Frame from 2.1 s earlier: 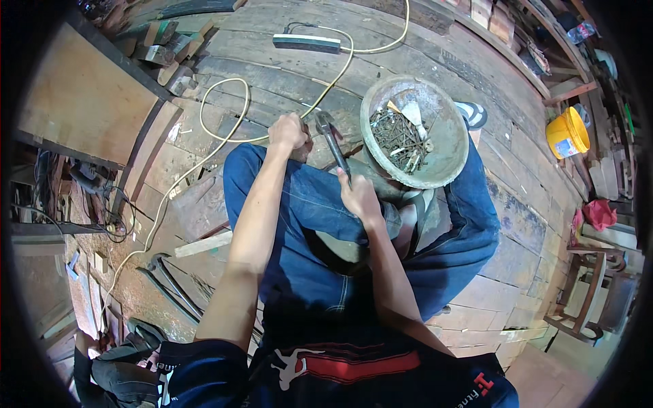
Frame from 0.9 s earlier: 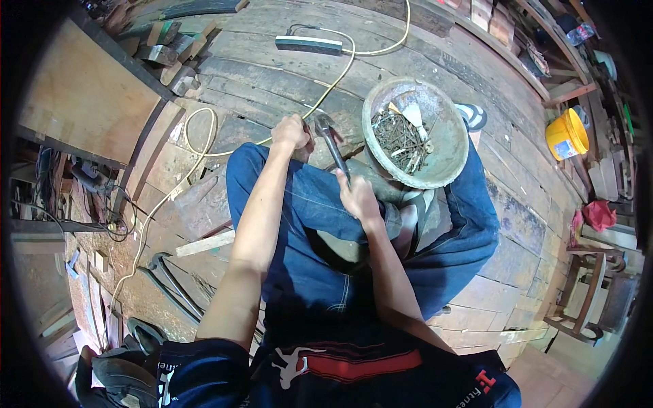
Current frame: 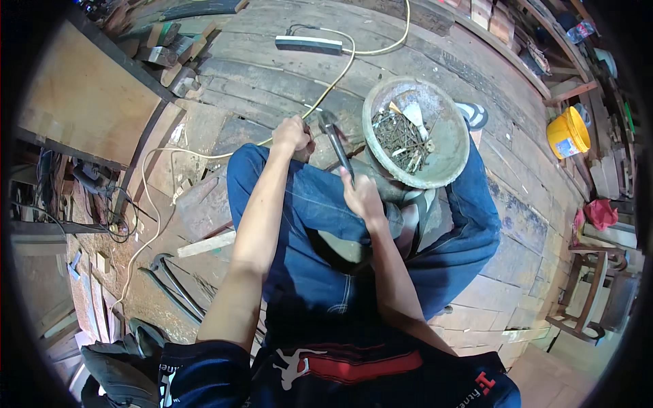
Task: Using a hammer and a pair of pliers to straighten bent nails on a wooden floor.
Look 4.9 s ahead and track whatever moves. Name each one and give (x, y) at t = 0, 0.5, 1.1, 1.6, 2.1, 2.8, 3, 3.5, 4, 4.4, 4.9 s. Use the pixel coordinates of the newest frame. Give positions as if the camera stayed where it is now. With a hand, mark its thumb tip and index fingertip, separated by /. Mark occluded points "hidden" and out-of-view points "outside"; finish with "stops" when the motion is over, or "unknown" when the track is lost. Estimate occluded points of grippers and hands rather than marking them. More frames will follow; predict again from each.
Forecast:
dark-handled hammer: (338, 147) (336, 148) (355, 146) stops
small bent nail: hidden (309, 137) (326, 129) (327, 132) (328, 135) (326, 136) (323, 124) (317, 129) (314, 125) (311, 131) (310, 129)
left hand: (305, 138)/(301, 131) (307, 137)/(302, 131) (317, 132)/(326, 121) (321, 137)/(329, 127) (329, 138)/(322, 132) (325, 131)/(313, 132) (319, 125)/(320, 120) (314, 137)/(314, 130) (307, 133)/(307, 132) (305, 142)/(307, 135) (306, 138)/(307, 134)
right hand: (343, 170)/(350, 185) (343, 170)/(350, 184) (356, 166)/(361, 189) stops

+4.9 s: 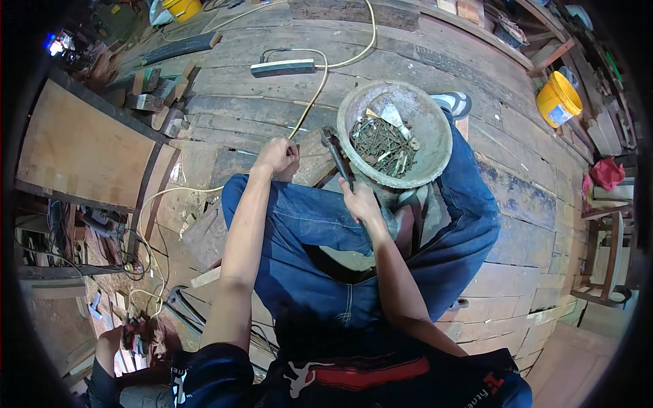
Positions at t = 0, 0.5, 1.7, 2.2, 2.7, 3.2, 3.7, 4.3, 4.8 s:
dark-handled hammer: (338, 158) (337, 158) (337, 157) (337, 157) (337, 157) (338, 158) (322, 157) stops
right hand: (341, 178)/(351, 203) (341, 178)/(350, 203) (341, 177)/(351, 206) (341, 178)/(350, 203) (340, 178)/(351, 204) (341, 177)/(351, 204) (330, 179)/(338, 197) (332, 179)/(344, 195) (332, 179)/(342, 193)

